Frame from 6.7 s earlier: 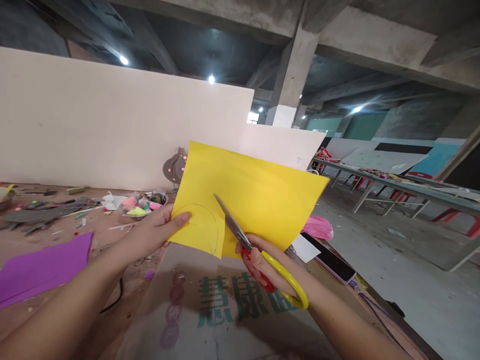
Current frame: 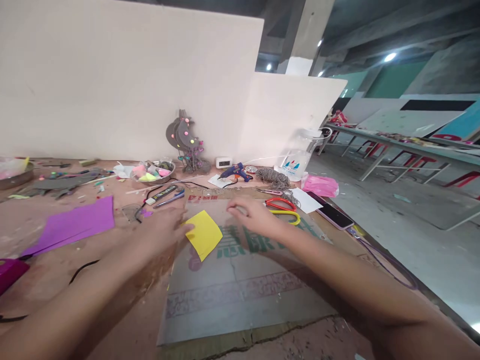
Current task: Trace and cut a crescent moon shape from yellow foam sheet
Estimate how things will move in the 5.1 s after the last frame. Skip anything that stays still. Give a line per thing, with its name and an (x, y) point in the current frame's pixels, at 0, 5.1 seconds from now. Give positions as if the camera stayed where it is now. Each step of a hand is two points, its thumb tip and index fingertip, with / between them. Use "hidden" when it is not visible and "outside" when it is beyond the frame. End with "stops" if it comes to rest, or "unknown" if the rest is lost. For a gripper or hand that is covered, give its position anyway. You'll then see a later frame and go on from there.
scissors with yellow and red handles: (281, 208) (264, 210)
small yellow foam piece with traced outline: (203, 234) (216, 167)
left hand: (189, 227)/(186, 217) (218, 172)/(215, 177)
right hand: (229, 211)/(227, 214) (256, 205)/(250, 208)

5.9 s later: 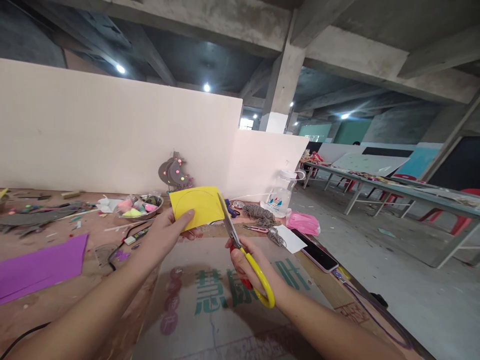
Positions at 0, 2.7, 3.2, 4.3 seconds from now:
small yellow foam piece with traced outline: (197, 207) (203, 216) (201, 215) (198, 214)

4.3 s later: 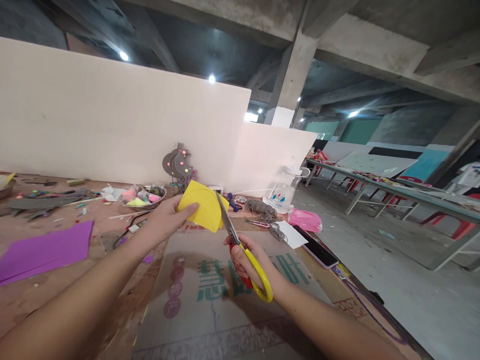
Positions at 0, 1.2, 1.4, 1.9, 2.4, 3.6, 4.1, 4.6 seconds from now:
small yellow foam piece with traced outline: (203, 206) (202, 210) (206, 216) (206, 215) (204, 215) (203, 211) (201, 209) (207, 214)
left hand: (199, 204)/(196, 206) (200, 204)/(198, 205) (205, 209)/(202, 210) (206, 208)/(203, 208) (204, 209)/(202, 209) (201, 200)/(204, 203) (211, 211)/(212, 212) (216, 218)/(217, 216)

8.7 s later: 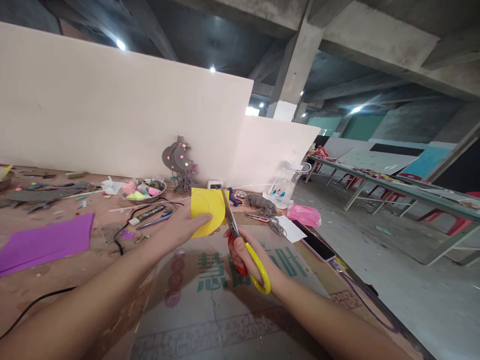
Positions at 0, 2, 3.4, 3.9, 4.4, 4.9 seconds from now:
small yellow foam piece with traced outline: (207, 210) (198, 206) (205, 218) (204, 217) (202, 218) (200, 216)
left hand: (217, 215)/(216, 217) (205, 210)/(202, 213) (210, 221)/(210, 221) (209, 221)/(209, 222) (207, 222)/(207, 221) (207, 218)/(208, 214)

